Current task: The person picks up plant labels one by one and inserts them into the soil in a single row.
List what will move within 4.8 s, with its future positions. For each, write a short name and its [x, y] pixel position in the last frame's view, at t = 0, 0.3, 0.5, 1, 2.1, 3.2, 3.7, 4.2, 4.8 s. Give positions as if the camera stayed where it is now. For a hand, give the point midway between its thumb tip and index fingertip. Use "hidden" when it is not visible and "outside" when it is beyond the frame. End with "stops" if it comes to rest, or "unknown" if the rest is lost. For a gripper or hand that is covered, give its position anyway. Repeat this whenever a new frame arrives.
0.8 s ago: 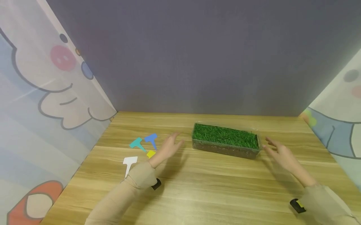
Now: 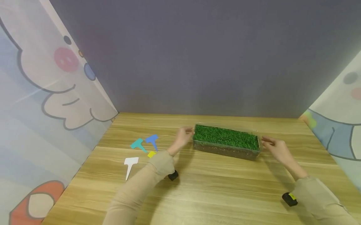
clear rectangular planter with grass: [226, 141] [227, 141] [227, 142] [226, 141] [216, 146] stops
left hand: [193, 131] [194, 133] [194, 133] [194, 132] [182, 142] [181, 143] [181, 143] [180, 143] [172, 144]
right hand: [267, 139] [266, 140] [265, 141] [265, 140] [255, 145] stops

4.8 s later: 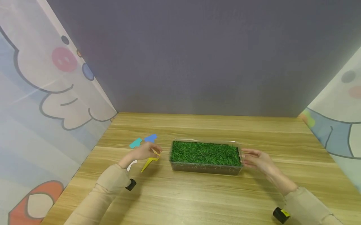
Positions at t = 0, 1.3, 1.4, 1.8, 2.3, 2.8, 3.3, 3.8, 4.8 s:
yellow plant label: [151, 159] [151, 159] [151, 159] [153, 157] [153, 157] [152, 156] [152, 156] [152, 156] [156, 142]
left hand: [158, 156] [152, 161] [152, 161] [152, 161] [151, 160] [150, 160] [150, 159] [152, 155] [153, 140]

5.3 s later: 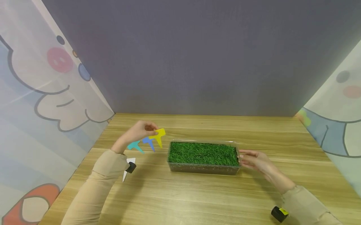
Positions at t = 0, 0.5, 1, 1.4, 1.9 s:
yellow plant label: [159, 135] [171, 132] [190, 132] [203, 134] [216, 138]
left hand: [156, 133] [169, 131] [189, 130] [203, 133] [217, 138]

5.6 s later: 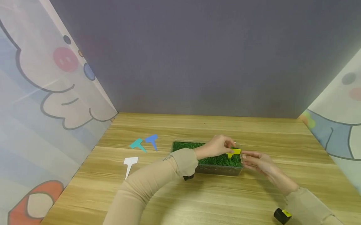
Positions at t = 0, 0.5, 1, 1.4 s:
left hand: [237, 152] [230, 149] [216, 148] [204, 147]

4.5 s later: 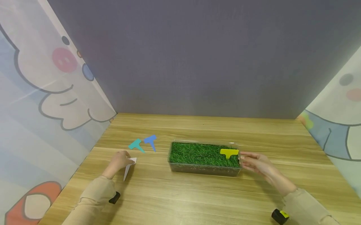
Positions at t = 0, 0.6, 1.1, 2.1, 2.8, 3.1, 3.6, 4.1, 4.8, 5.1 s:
white plant label: [129, 164] [130, 163] [130, 163] [130, 163] [131, 161] [134, 157] [139, 150] [145, 143] [160, 133] [168, 132]
left hand: [127, 163] [126, 165] [126, 166] [126, 165] [129, 161] [133, 157] [137, 148] [142, 141] [158, 131] [166, 130]

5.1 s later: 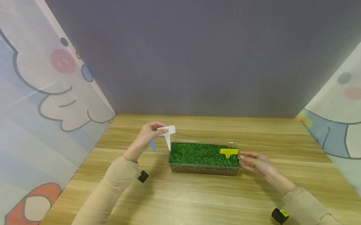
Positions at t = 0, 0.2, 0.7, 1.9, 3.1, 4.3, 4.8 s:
white plant label: [168, 133] [173, 133] [188, 134] [209, 144] [212, 149] stops
left hand: [166, 131] [171, 131] [187, 132] [208, 144] [213, 149] [213, 153] [213, 153]

